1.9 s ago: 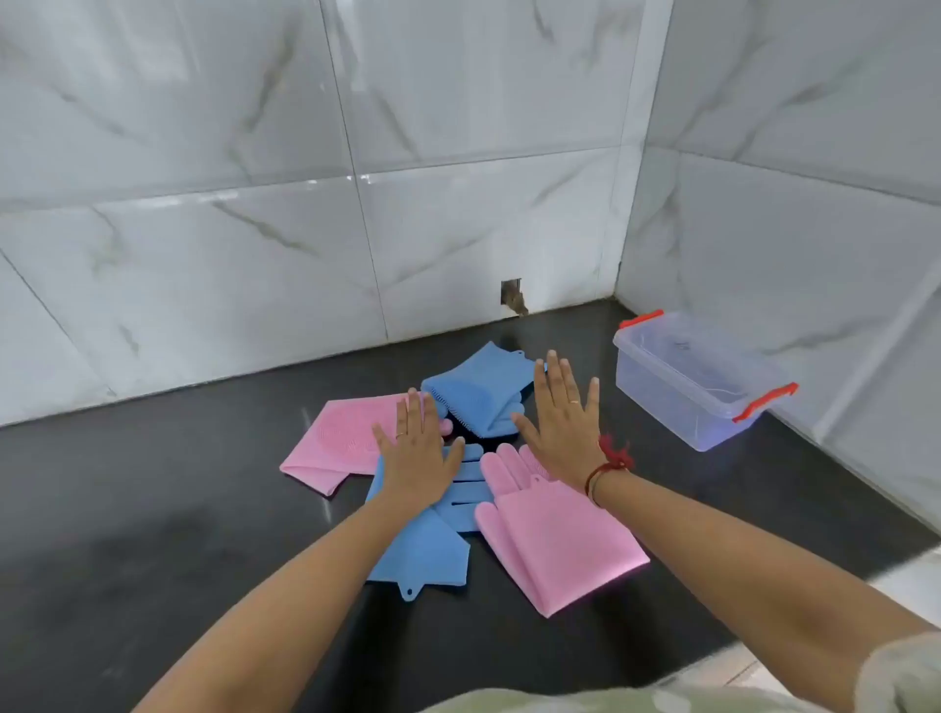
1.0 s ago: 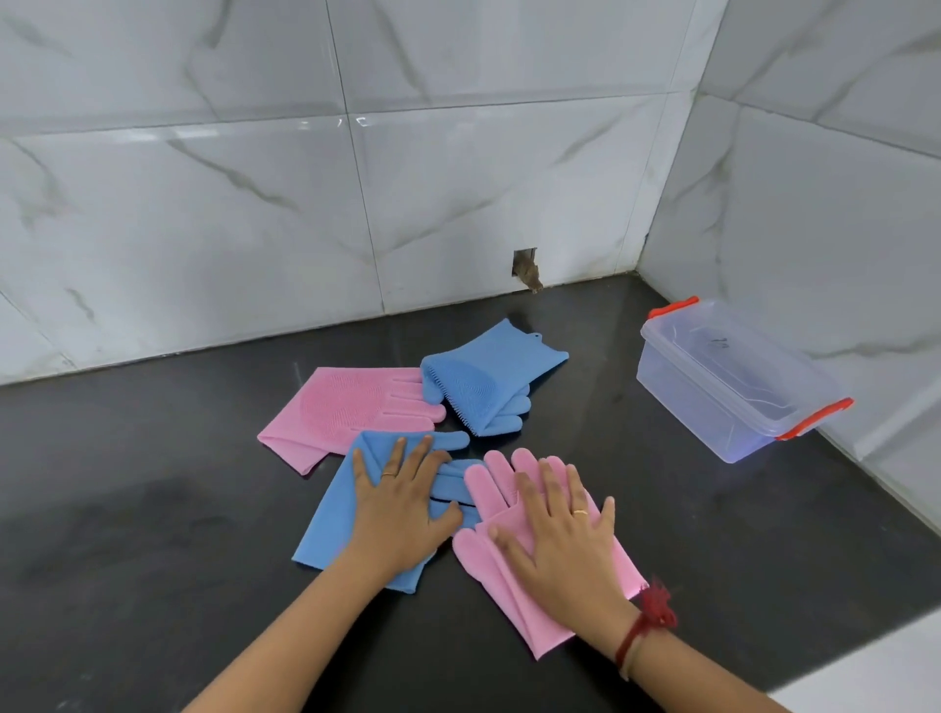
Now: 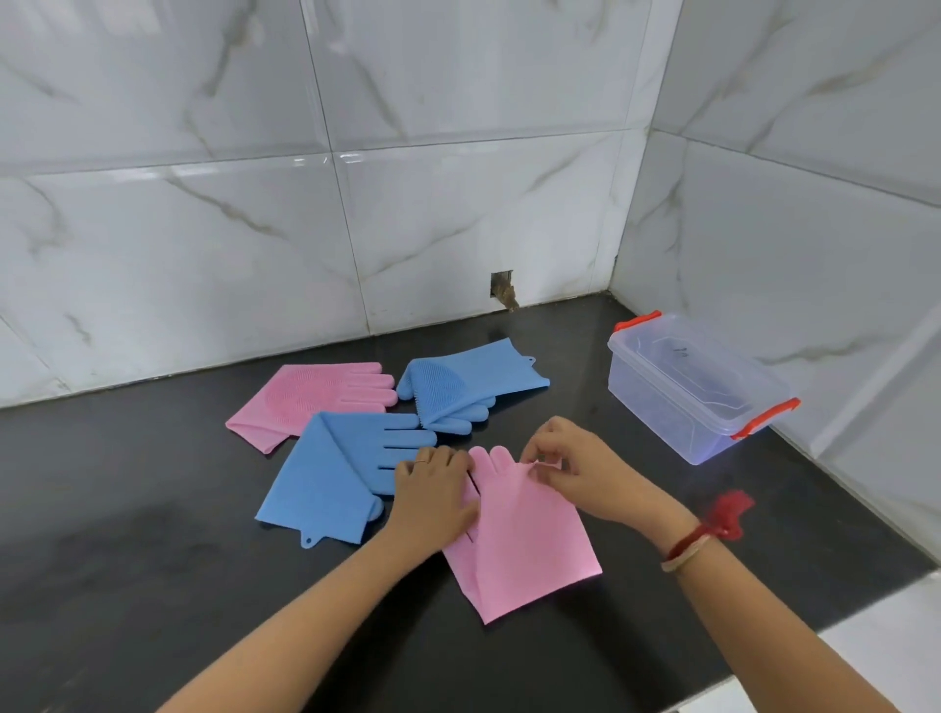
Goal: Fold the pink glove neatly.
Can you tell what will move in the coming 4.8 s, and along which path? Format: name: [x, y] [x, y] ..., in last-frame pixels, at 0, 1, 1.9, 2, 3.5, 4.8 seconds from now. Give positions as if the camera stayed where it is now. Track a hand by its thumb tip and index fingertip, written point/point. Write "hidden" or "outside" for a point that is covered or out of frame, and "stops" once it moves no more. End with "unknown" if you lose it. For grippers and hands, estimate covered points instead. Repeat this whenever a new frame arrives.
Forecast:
pink rubber glove: [523, 540] [542, 582] [526, 538] [526, 538] [581, 585] [569, 585]
pink rubber glove: [309, 397] [309, 397] [322, 390] [321, 389] [545, 529] [527, 522]
left hand: [478, 484]/[468, 465] [511, 485]/[516, 451] [317, 421]/[321, 386] [322, 432]/[323, 389] [495, 479]/[502, 463] [478, 480]/[451, 444]
right hand: [529, 467]/[518, 470] [487, 527]/[510, 468] [493, 512]/[500, 456] [493, 511]/[500, 455] [556, 514]/[541, 448] [528, 463]/[551, 419]

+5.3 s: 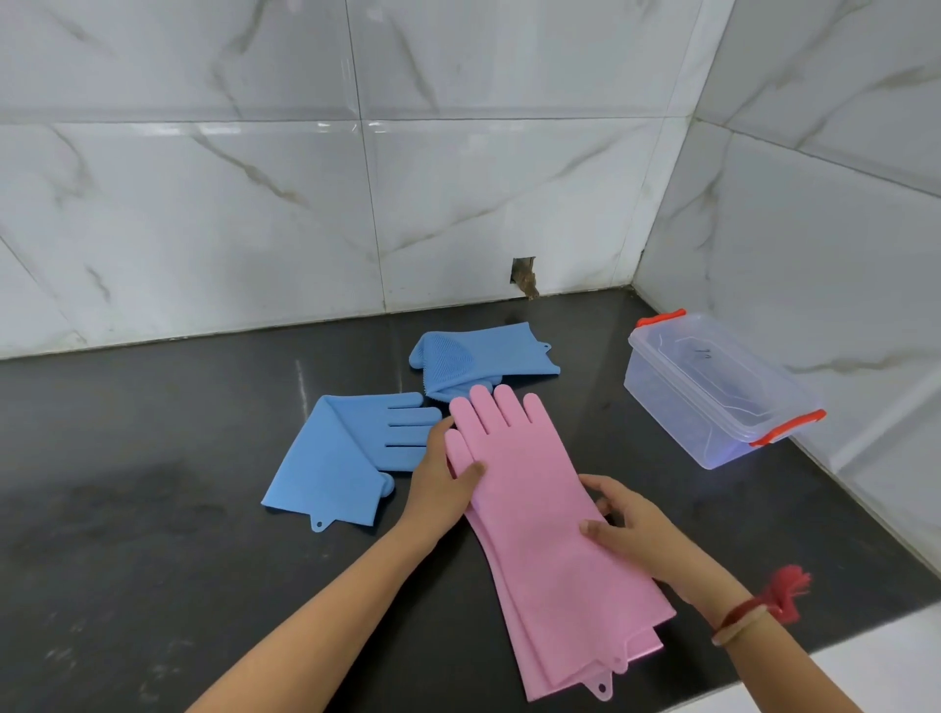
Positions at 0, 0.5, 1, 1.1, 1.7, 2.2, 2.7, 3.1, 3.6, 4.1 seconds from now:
pink rubber glove: [541, 556] [534, 544] [537, 546] [538, 547] [525, 492] [518, 491] [520, 469] [510, 451] [520, 441] [490, 439]
pink rubber glove: [547, 532] [533, 535] [527, 539] [528, 540] [523, 485] [518, 484] [519, 462] [508, 442] [519, 433] [490, 431]
left hand: [482, 456]/[458, 412] [457, 452]/[456, 394] [505, 655]/[527, 550] [507, 647]/[528, 553] [481, 515]/[476, 541] [470, 524]/[483, 479] [488, 507]/[504, 480] [458, 443]/[456, 488] [516, 477]/[517, 431] [553, 505]/[513, 419]
right hand: [577, 521]/[569, 481] [567, 536]/[574, 508] [599, 574]/[560, 550] [599, 580]/[561, 558] [458, 458]/[473, 445] [582, 523]/[553, 464] [558, 537]/[540, 465] [547, 435]/[533, 438] [535, 426]/[549, 418] [518, 445]/[516, 408]

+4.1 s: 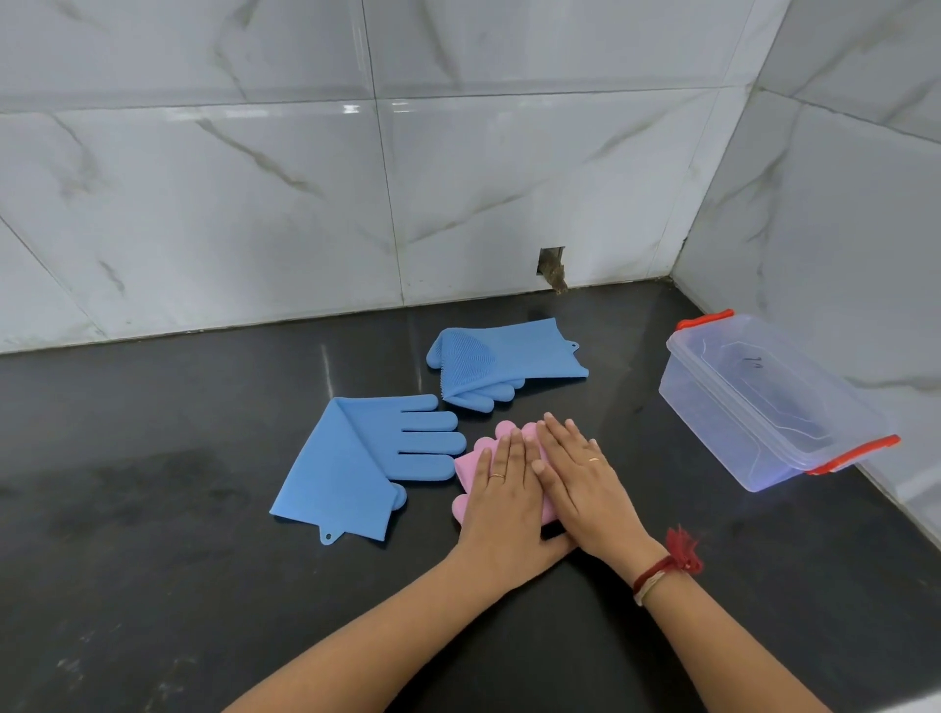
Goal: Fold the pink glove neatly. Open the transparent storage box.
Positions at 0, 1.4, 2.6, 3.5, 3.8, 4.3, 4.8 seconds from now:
pink rubber glove: [507, 470] [620, 445] stops
pink rubber glove: [507, 468] [620, 445] stops
transparent box lid: [775, 388] [779, 418] [780, 417] [774, 436] [778, 435] [802, 433] [788, 424]
transparent storage box with red latches: [756, 420] [767, 459] [752, 446] [752, 459] [754, 458] [767, 454] [750, 449]
left hand: [576, 527]/[534, 432] [763, 532]/[762, 414] [681, 340]/[677, 361] [682, 365]/[672, 377] [680, 364]/[671, 370] [709, 341]/[701, 351] [682, 355]/[675, 361]
right hand: [539, 462]/[539, 418] [879, 519]/[859, 502] [729, 462]/[767, 425] [724, 354]/[689, 349] [715, 347]/[690, 346] [743, 343]/[725, 330] [730, 343]/[707, 329]

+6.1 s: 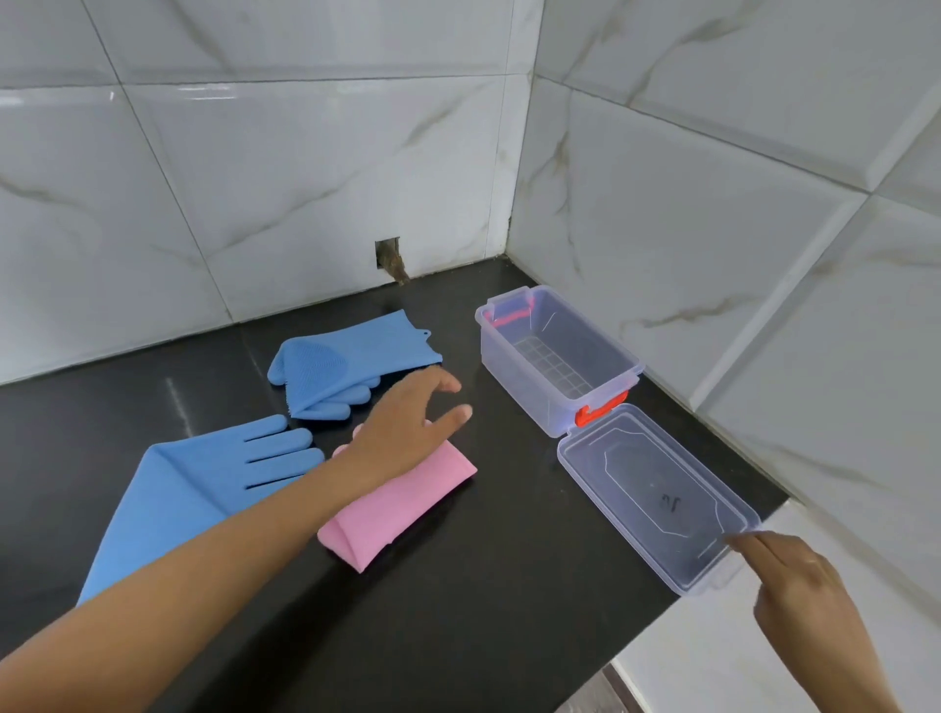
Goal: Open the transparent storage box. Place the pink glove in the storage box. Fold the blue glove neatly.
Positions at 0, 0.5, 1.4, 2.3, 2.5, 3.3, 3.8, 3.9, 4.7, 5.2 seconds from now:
pink rubber glove: [397, 500] [396, 454] [481, 410] [548, 334] [548, 363] [540, 371] stops
pink rubber glove: [397, 500] [396, 454] [481, 410] [548, 334] [548, 363] [540, 371] stops
blue rubber glove: [347, 363] [347, 363] [347, 363] [347, 363] [347, 363] [350, 349] [342, 362] [345, 371] [332, 430] [376, 425]
left hand: [471, 407]/[460, 392] [396, 493]/[405, 440] [353, 348]/[360, 360] [559, 301]/[547, 299] [555, 326]/[543, 321] [382, 387]/[337, 335] [346, 345]/[352, 363] [330, 330]/[349, 342] [354, 346]/[399, 351] [393, 403]/[439, 388]
right hand: [798, 595]/[738, 542] [445, 499]/[431, 508] [519, 404]/[503, 381] [588, 323]/[587, 339] [576, 351]/[579, 363] [466, 328]/[461, 328] [389, 459]/[371, 468] [402, 441]/[373, 453] [396, 438]/[362, 463] unknown

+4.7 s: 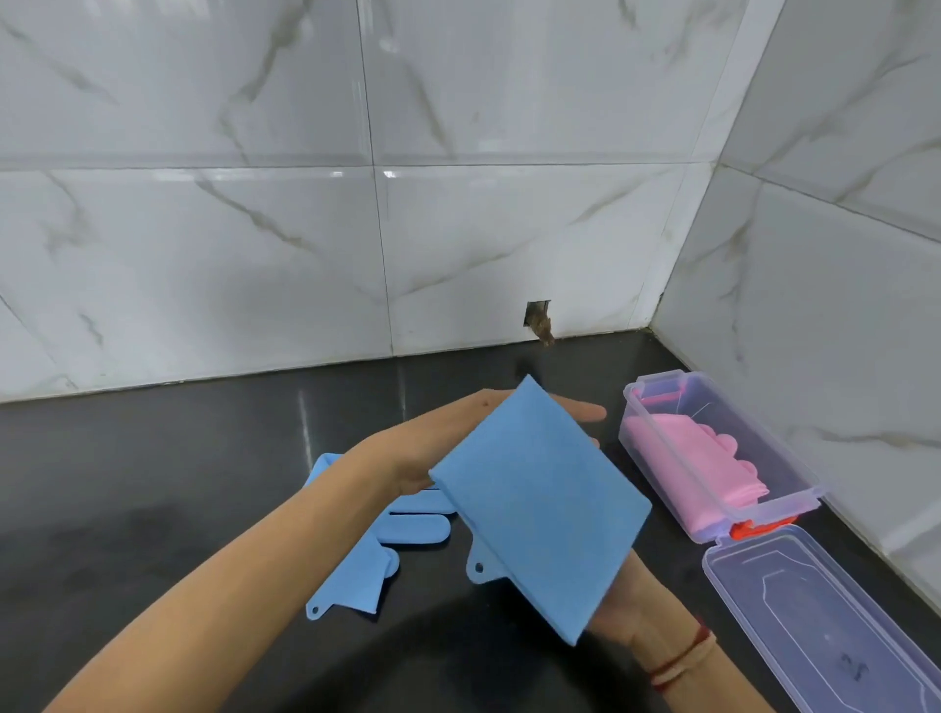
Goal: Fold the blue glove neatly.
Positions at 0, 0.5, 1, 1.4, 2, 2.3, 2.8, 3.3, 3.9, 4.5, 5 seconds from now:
blue rubber glove: [370, 544] [370, 544] [370, 544] [370, 544] [373, 531] [540, 558] [568, 591] [557, 580] [545, 596] [533, 602] [527, 526]
blue rubber glove: [540, 503] [596, 509] [558, 518] [555, 586] [555, 586] [555, 586] [555, 586] [557, 591] [549, 607] [535, 613] [530, 534]
left hand: [541, 416]/[587, 430] [568, 478]/[612, 471] [515, 517]/[549, 502] [464, 554]/[458, 478] [406, 502]/[421, 475] [516, 520]/[532, 480] [534, 571]/[526, 527] [508, 524]/[504, 500] [489, 516]/[471, 491] [478, 682]/[512, 608] [491, 532]/[444, 569]

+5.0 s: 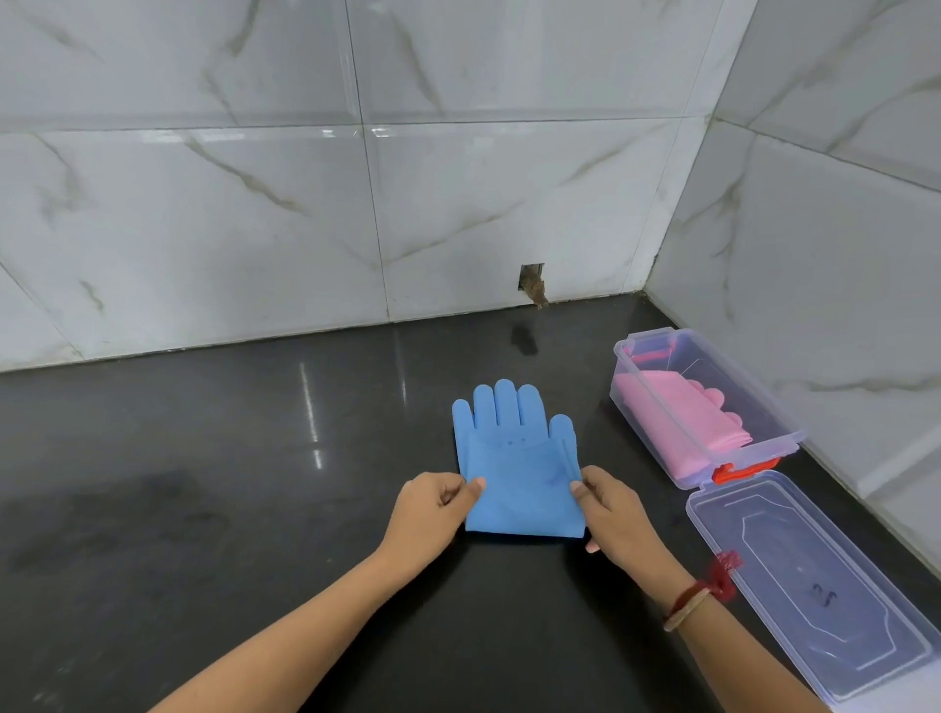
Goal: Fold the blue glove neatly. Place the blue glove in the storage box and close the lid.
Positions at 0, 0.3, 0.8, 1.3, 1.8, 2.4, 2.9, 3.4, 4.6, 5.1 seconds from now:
blue rubber glove: [518, 470] [517, 471] [516, 474] [518, 459] [503, 477] [490, 464] [509, 460] [521, 476] [638, 425] [726, 357]
blue rubber glove: [518, 473] [517, 473] [515, 476] [517, 461] [501, 476] [490, 459] [509, 457] [519, 477] [650, 419] [736, 347]
left hand: [484, 478]/[440, 513] [477, 480]/[440, 527] [490, 518]/[502, 466] [477, 482]/[490, 457] [474, 477]/[443, 476] [537, 526]/[507, 443] [528, 491]/[507, 432] [529, 494]/[513, 450] [621, 376]/[617, 375] [715, 316]/[693, 325]
right hand: [572, 481]/[572, 498] [558, 472]/[572, 448] [552, 497]/[528, 473] [557, 517]/[547, 471] [546, 461]/[539, 454] [521, 474]/[514, 433] [553, 473]/[570, 430] [598, 456]/[509, 491] [664, 452]/[654, 400] [752, 360]/[742, 331]

